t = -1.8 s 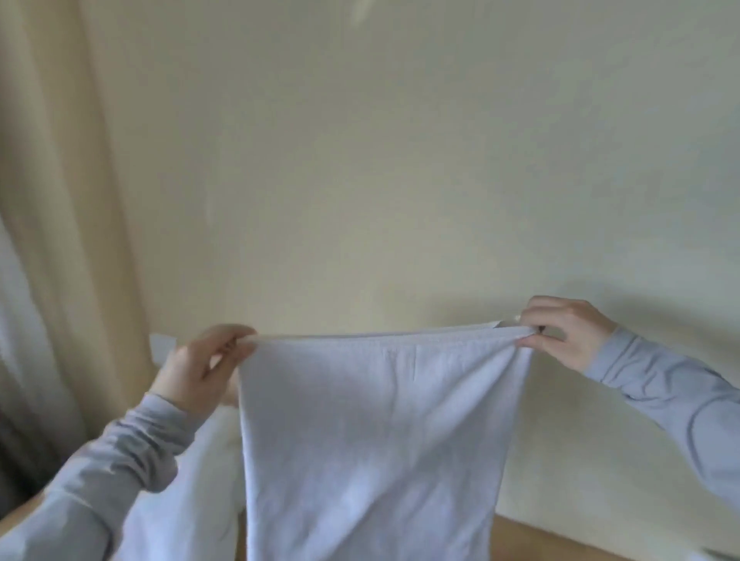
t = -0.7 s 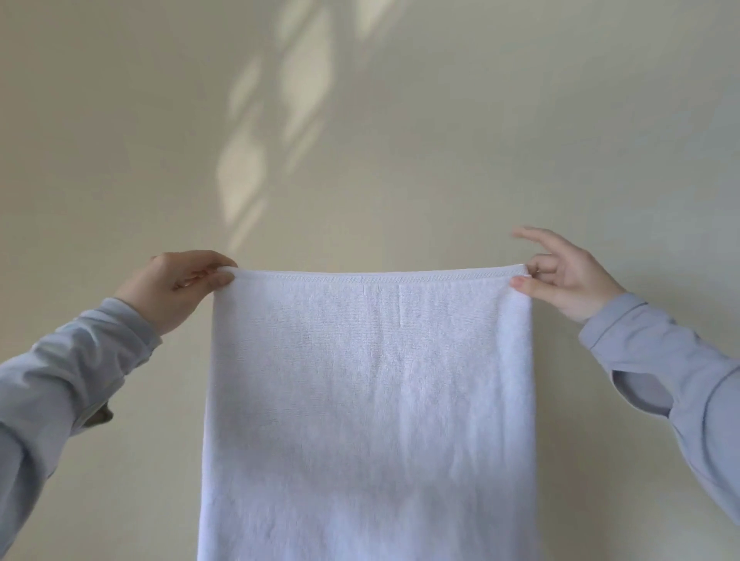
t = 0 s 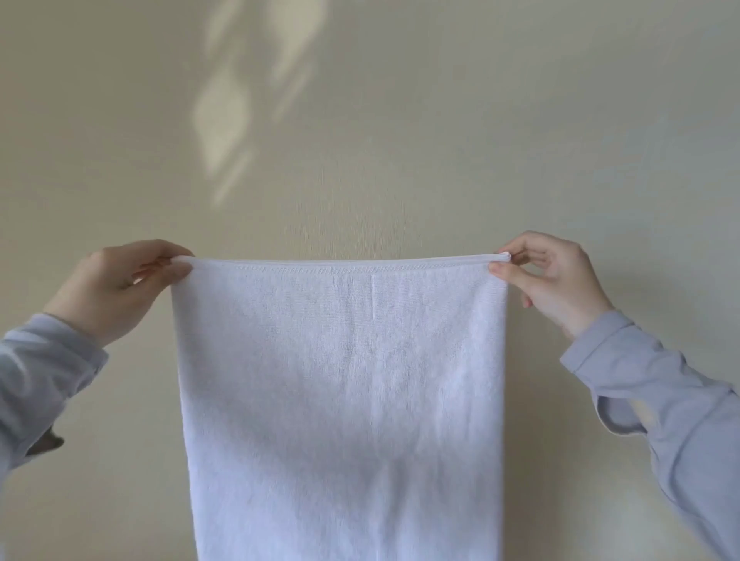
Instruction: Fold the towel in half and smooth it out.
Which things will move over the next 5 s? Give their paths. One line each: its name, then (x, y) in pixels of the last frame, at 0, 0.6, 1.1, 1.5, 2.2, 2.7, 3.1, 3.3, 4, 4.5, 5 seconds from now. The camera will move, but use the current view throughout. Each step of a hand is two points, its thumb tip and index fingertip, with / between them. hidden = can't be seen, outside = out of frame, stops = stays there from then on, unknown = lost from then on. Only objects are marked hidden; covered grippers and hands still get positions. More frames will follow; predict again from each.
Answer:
white hotel towel: (345, 463) (424, 455) (607, 458) outside outside outside stops
left hand: (179, 260)/(191, 260) (333, 247)/(335, 248) (558, 380)/(495, 355) outside outside outside outside outside outside outside outside
right hand: (487, 265)/(497, 267) (592, 275)/(597, 276) (635, 215)/(635, 212) (397, 506)/(392, 505) outside outside outside outside outside outside outside

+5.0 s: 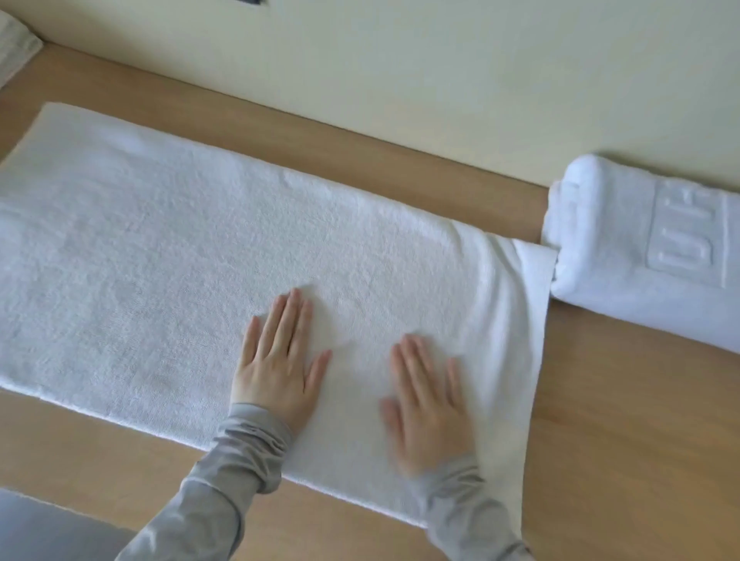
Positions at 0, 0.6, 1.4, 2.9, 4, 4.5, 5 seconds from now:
white hotel towel: (231, 295) (231, 295) (218, 297) (225, 305) (208, 306) stops
left hand: (323, 344)/(300, 301) (297, 340)/(284, 287) (298, 341)/(282, 284) (275, 344)/(259, 290) (271, 349)/(255, 291) (316, 365)/(300, 311) (320, 361)/(302, 309)
right hand: (387, 393)/(397, 348) (481, 510)/(507, 486) (519, 513)/(516, 519) (506, 496)/(476, 496) (496, 537)/(500, 548) (344, 365)/(344, 323) (364, 327)/(385, 289)

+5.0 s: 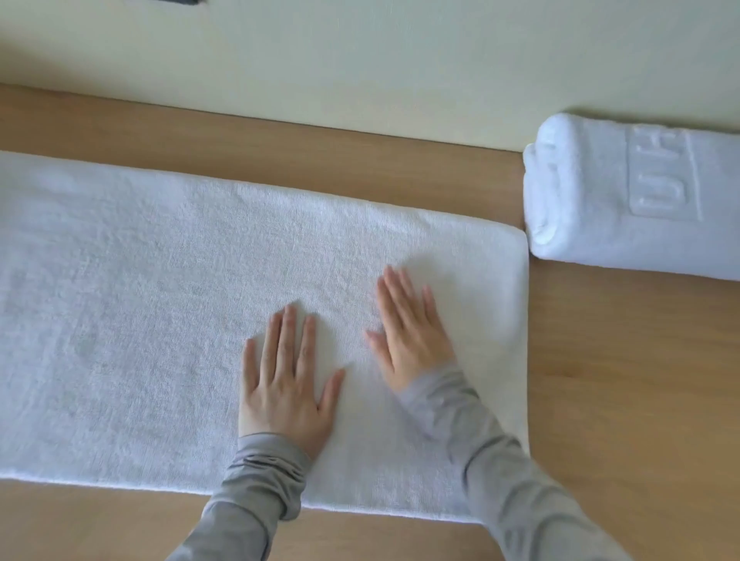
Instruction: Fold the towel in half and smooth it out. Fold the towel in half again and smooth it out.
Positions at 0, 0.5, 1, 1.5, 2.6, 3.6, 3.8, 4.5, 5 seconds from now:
white hotel towel: (214, 330) (214, 330) (214, 330) (294, 352) (156, 379) (45, 297) (68, 294) (82, 280) (92, 280)
left hand: (336, 366)/(306, 318) (337, 368)/(304, 317) (305, 371)/(260, 335) (459, 464)/(435, 507) outside outside outside outside outside
right hand: (372, 324)/(384, 281) (458, 428)/(476, 382) (473, 251)/(473, 210) (480, 243)/(488, 204) outside outside (6, 202)/outside outside outside

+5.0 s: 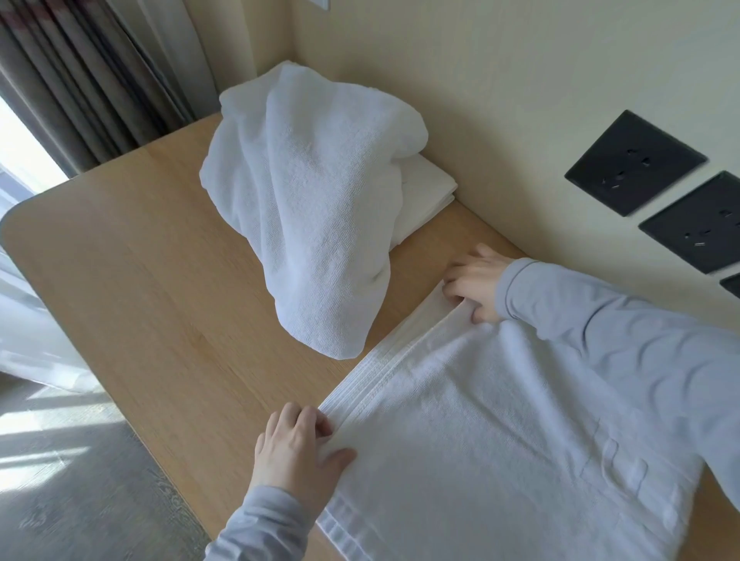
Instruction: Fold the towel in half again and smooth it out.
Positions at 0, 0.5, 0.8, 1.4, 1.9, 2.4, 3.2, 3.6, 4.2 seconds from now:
white hotel towel: (503, 445) (486, 442) (470, 446) (472, 452) (472, 452) (472, 452) (556, 537) outside outside
left hand: (359, 438)/(333, 428) (329, 445)/(309, 449) (312, 443)/(307, 435) (402, 457)/(375, 402) (408, 458)/(371, 394) outside/(480, 531) outside (535, 490)/(492, 427) outside
right hand: (471, 307)/(453, 298) (460, 284)/(463, 273) (444, 293)/(447, 278) (453, 309)/(452, 274) (589, 398)/(580, 341) (645, 439)/(625, 387) (657, 436)/(670, 425) outside outside

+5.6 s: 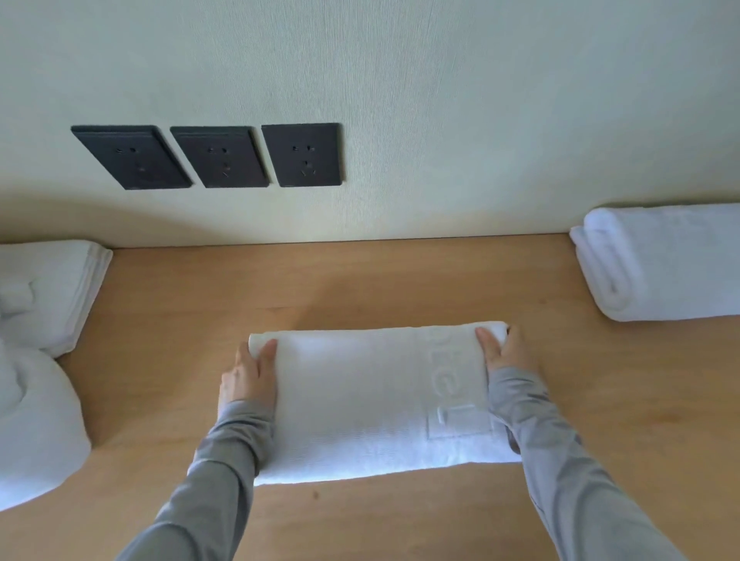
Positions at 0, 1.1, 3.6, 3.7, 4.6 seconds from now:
white hotel towel: (382, 399) (374, 403) outside outside outside
left hand: (267, 342)/(249, 346) (323, 381)/(298, 333) outside/(700, 251) outside/(692, 250) (720, 229)/(660, 214)
right hand: (480, 327)/(504, 335) (466, 382)/(471, 343) unknown

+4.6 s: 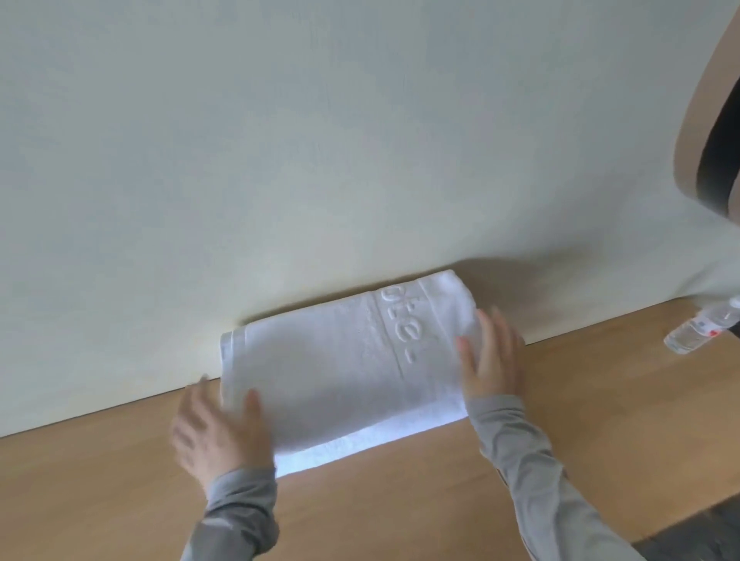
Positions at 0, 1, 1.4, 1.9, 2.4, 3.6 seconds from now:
left hand: (251, 388)/(206, 379) (121, 341)/(98, 298) unknown
right hand: (460, 333)/(475, 316) (231, 285)/(234, 240) outside unknown

